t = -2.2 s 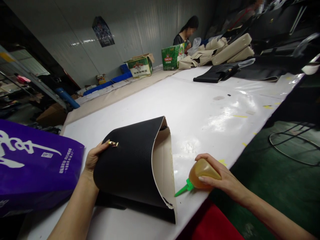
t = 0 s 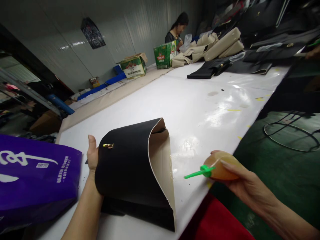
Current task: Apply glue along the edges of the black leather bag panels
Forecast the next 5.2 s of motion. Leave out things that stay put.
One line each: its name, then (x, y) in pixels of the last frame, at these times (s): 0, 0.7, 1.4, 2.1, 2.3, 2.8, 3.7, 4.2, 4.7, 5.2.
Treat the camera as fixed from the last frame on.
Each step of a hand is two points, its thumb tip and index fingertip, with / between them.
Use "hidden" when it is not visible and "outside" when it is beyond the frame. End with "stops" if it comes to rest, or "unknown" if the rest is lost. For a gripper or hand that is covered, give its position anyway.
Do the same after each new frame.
black leather bag: (134, 172) (116, 143) (126, 169) (132, 162) (133, 163) (133, 165) (132, 174) stops
amber glue bottle with green nozzle: (222, 167) (265, 153) (233, 159) (197, 143) (198, 146) (198, 151) (199, 155) (197, 148) (201, 160) (201, 157)
left hand: (96, 137)/(122, 137) (61, 133)/(56, 117) (91, 169)/(93, 149) (109, 149)/(111, 131) (109, 150)/(111, 132) (107, 153)/(111, 134) (108, 169)/(108, 148) (109, 169)/(108, 147) (110, 172)/(111, 150) (111, 171)/(112, 151)
right hand: (221, 161)/(215, 154) (271, 146)/(247, 138) (237, 154)/(231, 142) (194, 144)/(198, 133) (195, 146)/(198, 135) (194, 148)/(195, 139) (196, 154)/(198, 144) (195, 150)/(196, 141) (198, 157)/(197, 147) (199, 158)/(198, 147)

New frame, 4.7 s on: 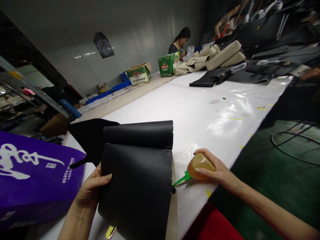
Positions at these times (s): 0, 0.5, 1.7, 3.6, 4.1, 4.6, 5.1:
black leather bag: (134, 179) (135, 179) (133, 178) outside (96, 168) (115, 199) (117, 190)
amber glue bottle with green nozzle: (199, 167) (200, 164) (197, 155) (127, 206) hidden (224, 176) (185, 141)
left hand: (112, 175)/(114, 154) (113, 173)/(115, 155) (111, 174)/(112, 158) (82, 153)/(116, 152) (57, 164)/(61, 158) (88, 207)/(94, 202) (95, 196)/(101, 190)
right hand: (197, 165)/(196, 154) (197, 166)/(197, 154) (194, 156)/(195, 146) (142, 183)/(129, 165) unknown

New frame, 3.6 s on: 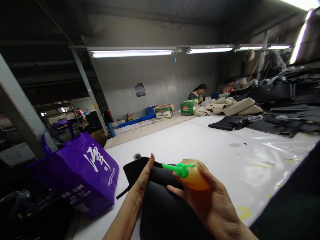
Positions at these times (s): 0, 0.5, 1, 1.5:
black leather bag: (160, 203) (155, 171) (153, 205) (154, 200)
amber glue bottle with green nozzle: (193, 175) (271, 174) (243, 202) (210, 172)
left hand: (155, 158)/(166, 164) (139, 162)/(141, 159) (136, 203)/(140, 201) (140, 197)/(143, 195)
right hand: (200, 165)/(191, 162) (290, 167)/(271, 161) (243, 193)/(238, 187) (206, 171)/(211, 164)

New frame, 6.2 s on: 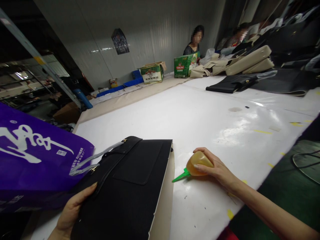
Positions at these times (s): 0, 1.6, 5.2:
amber glue bottle with green nozzle: (198, 165) (198, 156) (200, 156)
right hand: (195, 161)/(195, 152) (195, 156)/(197, 147) (197, 155)/(200, 147)

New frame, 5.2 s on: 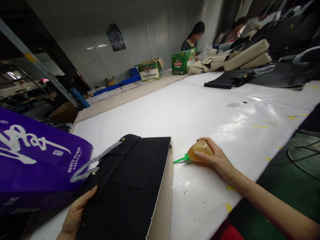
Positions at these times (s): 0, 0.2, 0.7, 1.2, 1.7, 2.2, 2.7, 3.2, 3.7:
black leather bag: (127, 186) (127, 188) (129, 190) (132, 193) (131, 197) (132, 197) (131, 198) (130, 195) (130, 192)
amber glue bottle with green nozzle: (199, 152) (199, 160) (201, 175) (202, 180) (202, 214) (201, 209) (203, 187) (200, 173) (197, 158)
left hand: (100, 192)/(106, 184) (101, 192)/(107, 182) (103, 192)/(111, 183) (107, 192)/(112, 190) (106, 192)/(115, 188) (106, 193)/(113, 188) (106, 193)/(113, 188) (106, 194)/(111, 189) (107, 196)/(103, 181)
right hand: (196, 151)/(198, 143) (196, 158)/(197, 149) (198, 174)/(199, 162) (199, 183)/(200, 167) (198, 210)/(196, 187) (196, 206)/(195, 185) (200, 189)/(200, 173) (197, 172)/(199, 159) (194, 157)/(196, 148)

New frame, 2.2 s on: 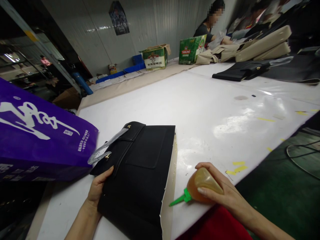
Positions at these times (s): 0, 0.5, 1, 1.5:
amber glue bottle with green nozzle: (203, 187) (206, 169) (204, 157) (201, 144)
left hand: (114, 171)/(120, 168) (114, 171)/(120, 169) (114, 172)/(118, 169) (116, 173)/(111, 162)
right hand: (199, 183)/(198, 167) (204, 170)/(204, 157) (201, 156)/(203, 145) (199, 143)/(201, 136)

